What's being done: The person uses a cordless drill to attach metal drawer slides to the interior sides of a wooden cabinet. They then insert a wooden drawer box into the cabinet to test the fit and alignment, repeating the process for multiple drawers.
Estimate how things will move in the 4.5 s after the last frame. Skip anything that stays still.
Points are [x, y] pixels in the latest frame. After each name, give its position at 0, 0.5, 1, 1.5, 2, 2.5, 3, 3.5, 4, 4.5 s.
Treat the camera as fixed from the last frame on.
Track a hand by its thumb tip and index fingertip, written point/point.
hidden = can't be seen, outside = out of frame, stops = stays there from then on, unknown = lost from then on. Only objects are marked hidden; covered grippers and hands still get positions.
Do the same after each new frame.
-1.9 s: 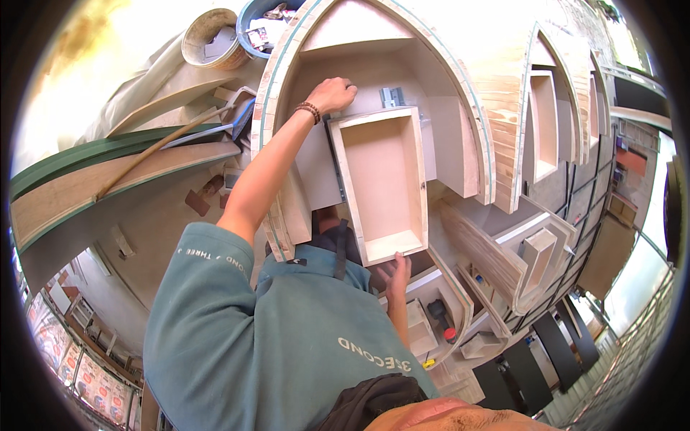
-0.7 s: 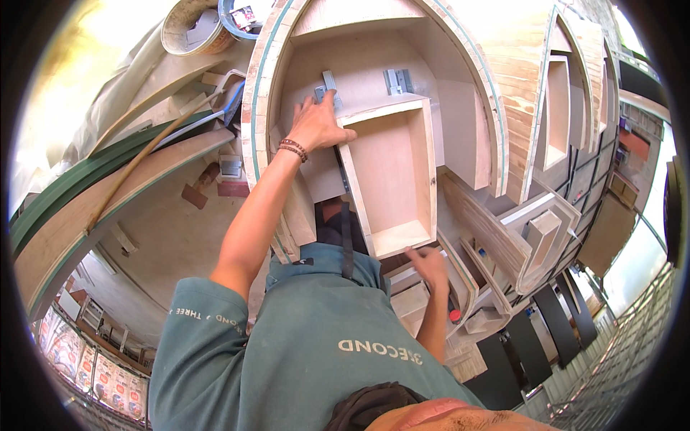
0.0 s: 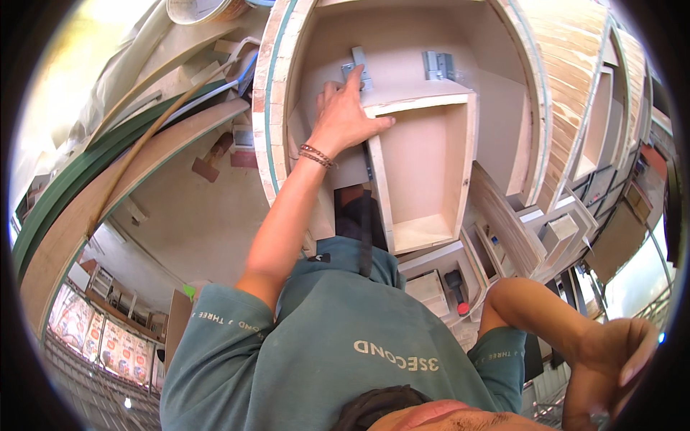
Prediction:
wooden drawer box: [420, 172] [418, 159] [416, 159] [416, 157] [417, 158] [418, 158] [420, 160] [419, 161] [420, 166] [411, 162]
dark green pencil: hidden [507, 56] [381, 57] [381, 59] [382, 58] [447, 38] [458, 52] [459, 52] [482, 64] [463, 202]
left hand: [388, 124]/[356, 66] [388, 120]/[344, 71] [389, 121]/[339, 72] [389, 120]/[339, 71] [388, 119]/[340, 71] [385, 119]/[341, 69] [385, 118]/[342, 69] [386, 119]/[341, 69] [384, 115]/[343, 68] [390, 185]/[361, 147]

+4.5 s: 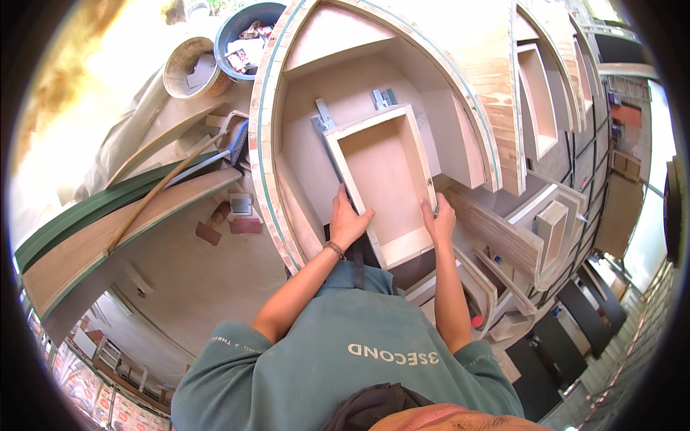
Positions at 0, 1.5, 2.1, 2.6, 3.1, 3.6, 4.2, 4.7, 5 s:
wooden drawer box: [383, 187] [436, 211] [442, 185] [439, 169] [437, 180] [454, 199] [423, 196] [420, 186] [415, 183]
dark green pencil: [437, 209] [412, 253] [417, 238] [424, 236] [355, 181] stops
left hand: [369, 210]/[339, 184] [392, 177]/[409, 156] [400, 155]/[409, 130] [385, 144]/[397, 119] [386, 135]/[388, 113] [407, 128]/[409, 96] [369, 195]/[366, 187] [375, 205]/[357, 184] [377, 213]/[351, 191]
right hand: [422, 202]/[432, 200] [406, 236]/[418, 231] [412, 220]/[429, 214] [445, 237]/[442, 214] [421, 240]/[496, 213] [427, 242]/[507, 245] [454, 242]/[501, 204] [461, 216]/[474, 193] [460, 201]/[469, 180]

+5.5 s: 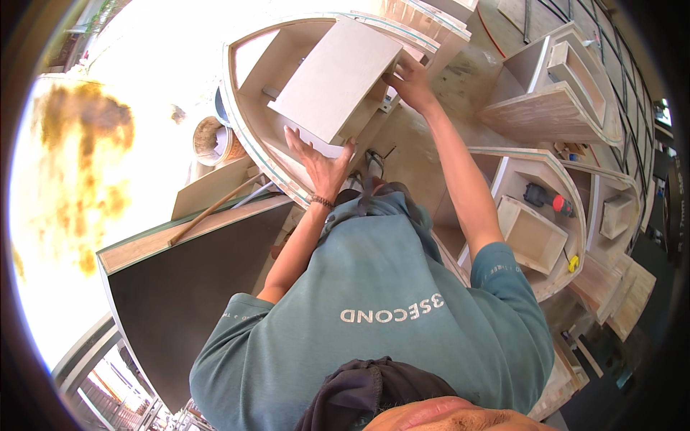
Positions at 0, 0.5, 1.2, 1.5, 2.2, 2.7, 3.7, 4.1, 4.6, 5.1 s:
wooden drawer box: [336, 82] [337, 96] stops
dark green pencil: [387, 153] [387, 153] [387, 153] [389, 152] [393, 183] [501, 264] [562, 250] [560, 260] [531, 267] [531, 254]
wooden drawer box: [530, 235] [530, 235] [530, 235] [530, 235] [530, 235] [530, 235] [541, 247] [541, 247] [527, 239] [516, 232]
metal drawer slide: hidden hidden hidden hidden hidden hidden hidden hidden [537, 257] [523, 250]
left hand: [353, 142]/[286, 127] [302, 153]/[283, 139] [288, 177]/[283, 175] [256, 191]/[253, 189] [281, 170]/[275, 166] [376, 212]/[373, 197] [487, 227]/[483, 211] [489, 229]/[483, 214] [474, 222]/[470, 209] [458, 216]/[454, 206]
right hand: [384, 74]/[384, 49] [416, 207]/[418, 205] [385, 173]/[386, 173] [379, 159]/[382, 158] [385, 188]/[391, 183] [506, 261]/[496, 256] [562, 246]/[555, 251] [563, 257]/[562, 256] [535, 265]/[531, 260] [534, 250]/[526, 255]

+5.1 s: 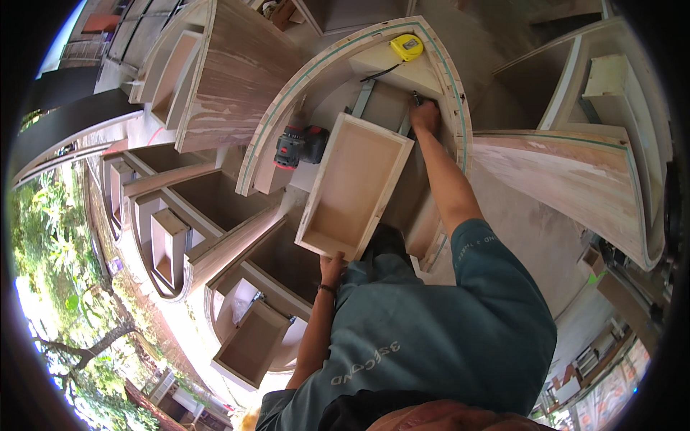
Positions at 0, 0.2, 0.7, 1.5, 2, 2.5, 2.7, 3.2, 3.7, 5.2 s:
dark green pencil: [417, 99] [414, 96] [411, 103] [406, 102] [388, 93] [363, 84] [362, 86] [360, 86] [349, 112] [408, 120]
metal drawer slide: [363, 98] [363, 98] [363, 98] [363, 98] [363, 98] [360, 103] [358, 107] [360, 102] [346, 117] [352, 120]
metal drawer slide: [406, 123] [406, 122] [407, 130] [404, 125] [408, 133] [408, 133] [408, 133] [408, 133] [408, 133] [400, 142]
left hand: [341, 252]/[336, 248] [342, 251]/[335, 247] [340, 253]/[335, 251] [342, 253]/[335, 250] [341, 253]/[334, 251] [341, 256]/[333, 253] [339, 258]/[330, 255] [344, 247]/[334, 243] [339, 258]/[329, 255] [375, 237]/[367, 217]
right hand: [408, 98]/[420, 106] [407, 98]/[421, 104] [404, 106]/[417, 109] [415, 108]/[415, 109] [388, 101]/[393, 95] [372, 90]/[371, 84] [371, 92]/[370, 86] [364, 93]/[367, 88] [351, 117]/[362, 118] [399, 115]/[407, 140]

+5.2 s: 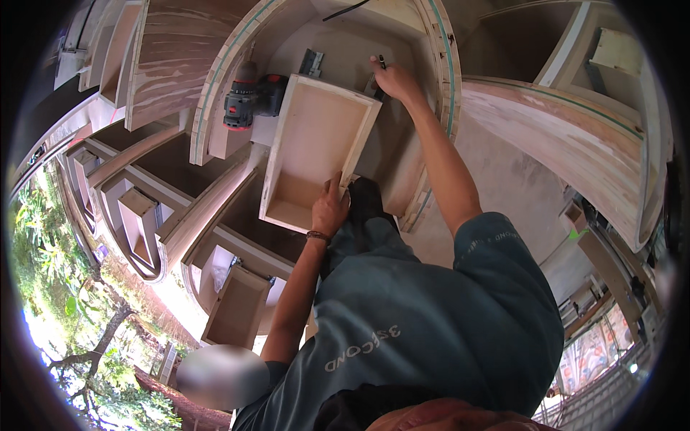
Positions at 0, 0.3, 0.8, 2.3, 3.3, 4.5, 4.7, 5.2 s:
dark green pencil: [382, 64] [365, 72] [367, 83] [390, 106] [388, 95] [334, 74] stops
wooden drawer box: [319, 154] [319, 157] [315, 170] stops
left hand: [348, 194]/[339, 173] [348, 193]/[338, 175] [344, 204]/[334, 188] [345, 198]/[335, 184] stops
right hand: [371, 58]/[381, 85] [361, 75]/[373, 86] [358, 82]/[371, 98] [372, 109]/[374, 110] [365, 97]/[368, 98] [314, 85]/[317, 87] stops

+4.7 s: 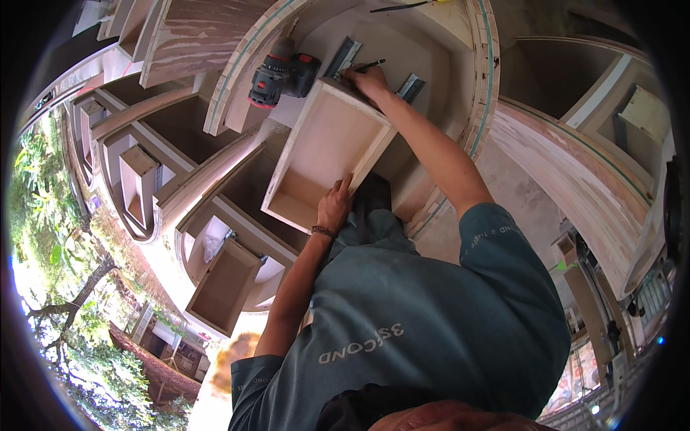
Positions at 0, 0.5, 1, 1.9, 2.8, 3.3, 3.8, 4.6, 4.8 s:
dark green pencil: [365, 67] [365, 66] [364, 100] [411, 206] [389, 208] [323, 150] [309, 202] [303, 276] [277, 272]
wooden drawer box: [328, 156] [327, 155] [329, 158] [343, 160] [342, 143] [335, 122] [332, 154] [335, 133] [335, 133]
metal drawer slide: [344, 58] [344, 58] [344, 58] hidden [310, 134] [308, 136] [309, 142] [296, 139] [296, 139]
metal drawer slide: [410, 88] [410, 88] [410, 88] [410, 88] [410, 88] [311, 224] [303, 246] [337, 186] [341, 173]
left hand: [353, 195]/[349, 175] [352, 195]/[348, 174] [293, 205]/[268, 200] [300, 209]/[302, 199] [301, 166]/[307, 165] [325, 157]/[333, 156] [305, 158]/[295, 153] [305, 174]/[312, 171] [292, 198]/[296, 195]
right hand: [344, 73]/[346, 77] [344, 73]/[346, 76] [346, 104]/[360, 94] [387, 190]/[384, 165] [388, 185]/[317, 180] [339, 144]/[265, 124] [309, 194]/[262, 177] [293, 265]/[283, 260] [266, 264]/[256, 259]

